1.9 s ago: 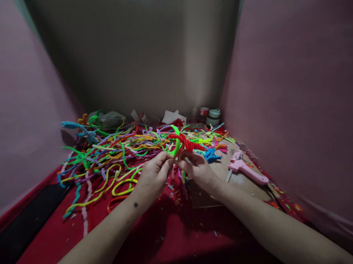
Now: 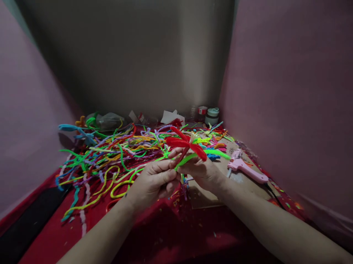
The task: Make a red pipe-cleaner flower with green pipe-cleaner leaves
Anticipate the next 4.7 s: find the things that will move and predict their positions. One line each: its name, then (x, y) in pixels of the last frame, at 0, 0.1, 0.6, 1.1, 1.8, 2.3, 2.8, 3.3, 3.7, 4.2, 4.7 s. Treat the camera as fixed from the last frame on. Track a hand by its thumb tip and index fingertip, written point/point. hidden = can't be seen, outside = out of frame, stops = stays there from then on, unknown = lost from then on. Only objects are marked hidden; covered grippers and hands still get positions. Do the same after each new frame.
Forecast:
left hand: (177, 170)/(175, 180) (178, 170)/(177, 181) (177, 166)/(178, 172) (176, 167)/(174, 174) (171, 166)/(175, 169) (177, 164)/(172, 175) (180, 168)/(177, 179) (179, 167)/(181, 166) (179, 164)/(175, 174) (178, 164)/(180, 170) (177, 169)/(179, 174)
right hand: (178, 168)/(174, 162) (177, 167)/(175, 163) (178, 161)/(178, 160) (179, 168)/(179, 160) (172, 166)/(170, 160) (179, 163)/(174, 158) (181, 167)/(177, 160) (179, 161)/(177, 157) (179, 163)/(175, 160) (179, 163)/(177, 162) (180, 161)/(176, 157)

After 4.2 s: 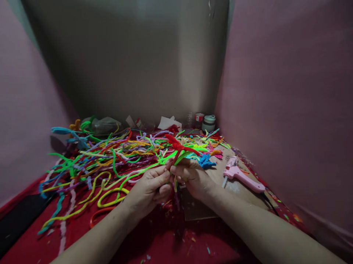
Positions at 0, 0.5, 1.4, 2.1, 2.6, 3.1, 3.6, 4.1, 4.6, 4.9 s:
red pipe-cleaner flower with green leaf: (179, 151) (181, 152) (182, 151) (176, 157) (176, 154) (172, 155) (172, 158) (169, 159) (168, 155) (166, 157)
left hand: (171, 170)/(173, 176) (170, 176)/(172, 181) (171, 177)/(173, 183) (169, 176)/(172, 176) (169, 171)/(167, 180) (166, 179)/(164, 187) (171, 184)/(169, 188) (167, 181)/(163, 191) (168, 178)/(162, 189) (164, 183)/(159, 196)
right hand: (173, 169)/(170, 168) (174, 167)/(170, 163) (172, 172)/(170, 172) (170, 167)/(170, 160) (168, 166)/(163, 169) (169, 173)/(166, 177) (170, 173)/(167, 176) (166, 178)/(168, 184) (169, 172)/(163, 175) (172, 175)/(163, 177)

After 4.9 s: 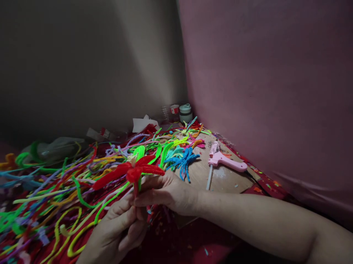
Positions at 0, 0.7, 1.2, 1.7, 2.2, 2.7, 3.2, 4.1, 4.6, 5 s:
red pipe-cleaner flower with green leaf: (134, 175) (147, 170) (143, 169) (148, 168) (148, 167) (146, 168) (152, 168) (144, 166) stops
left hand: (140, 207)/(137, 222) (142, 205)/(147, 206) (142, 199)/(143, 208) (144, 202)/(147, 208) (142, 196)/(142, 208) (140, 200)/(140, 213) (143, 202)/(148, 197) (137, 198)/(138, 204) (143, 201)/(147, 199) (141, 199)/(145, 204)
right hand: (137, 204)/(131, 204) (140, 196)/(136, 200) (138, 197)/(132, 199) (140, 193)/(137, 199) (137, 198)/(133, 203) (138, 197)/(134, 199) (140, 192)/(141, 196) (141, 194)/(135, 188) (143, 194)/(140, 190) (140, 195)/(136, 193)

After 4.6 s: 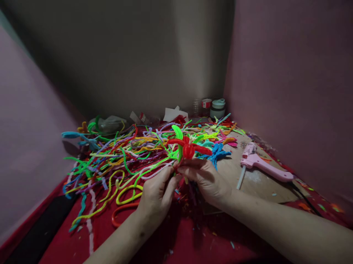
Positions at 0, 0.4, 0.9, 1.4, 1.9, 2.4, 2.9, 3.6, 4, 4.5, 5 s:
red pipe-cleaner flower with green leaf: (184, 149) (184, 149) (185, 148) (187, 148) (185, 149) (187, 154) (190, 151) (189, 151) (191, 152) (186, 148) (183, 146)
left hand: (178, 177)/(181, 177) (177, 175)/(178, 181) (177, 172)/(176, 182) (180, 173)/(182, 180) (180, 175)/(180, 188) (176, 187)/(180, 196) (179, 179)/(181, 174) (176, 174)/(182, 167) (178, 175)/(183, 177) (177, 173)/(179, 179) (177, 175)/(179, 180)
right hand: (181, 171)/(178, 167) (179, 170)/(175, 169) (179, 172)/(174, 167) (181, 171)/(175, 168) (180, 172)/(178, 172) (181, 181)/(176, 183) (180, 169)/(178, 172) (176, 174)/(171, 171) (178, 170)/(172, 166) (173, 176)/(168, 172) (179, 171)/(171, 167)

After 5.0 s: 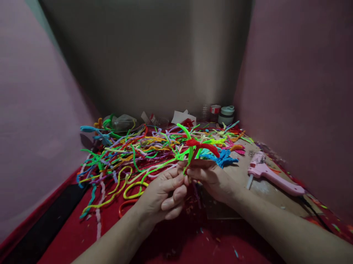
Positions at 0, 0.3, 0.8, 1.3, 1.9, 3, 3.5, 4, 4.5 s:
red pipe-cleaner flower with green leaf: (194, 148) (197, 150) (197, 151) (195, 129) (198, 148) (199, 145) (200, 146) (199, 143) (202, 145)
left hand: (186, 175)/(188, 180) (187, 179)/(191, 177) (185, 180)/(190, 180) (188, 155)/(190, 164) (184, 175)/(187, 183) (187, 171)/(195, 162) (184, 171)/(192, 164) (190, 170)/(192, 178) (186, 171)/(190, 182)
right hand: (189, 171)/(181, 166) (189, 171)/(184, 166) (188, 172)/(183, 165) (187, 154)/(183, 150) (189, 173)/(187, 167) (189, 167)/(188, 162) (187, 167)/(186, 163) (191, 168)/(192, 169) (189, 171)/(190, 172)

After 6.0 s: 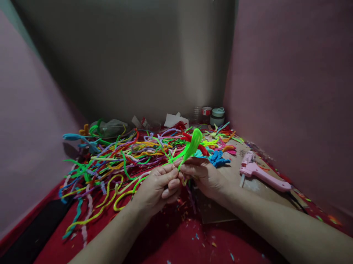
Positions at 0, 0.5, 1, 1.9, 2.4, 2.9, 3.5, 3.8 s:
red pipe-cleaner flower with green leaf: (192, 147) (190, 149) (185, 144) (184, 144) (184, 145) (182, 145) (175, 156) (173, 157)
left hand: (179, 169)/(180, 178) (180, 174)/(182, 178) (180, 169)/(177, 180) (175, 174)/(177, 185) (180, 173)/(182, 182) (180, 168)/(181, 181) (170, 170)/(174, 160) (170, 174)/(172, 171)
right hand: (182, 170)/(181, 167) (180, 168)/(182, 168) (182, 167)/(178, 165) (179, 172)/(174, 168) (182, 169)/(179, 167) (182, 168)/(177, 168) (180, 182)/(175, 182) (179, 186)/(176, 187)

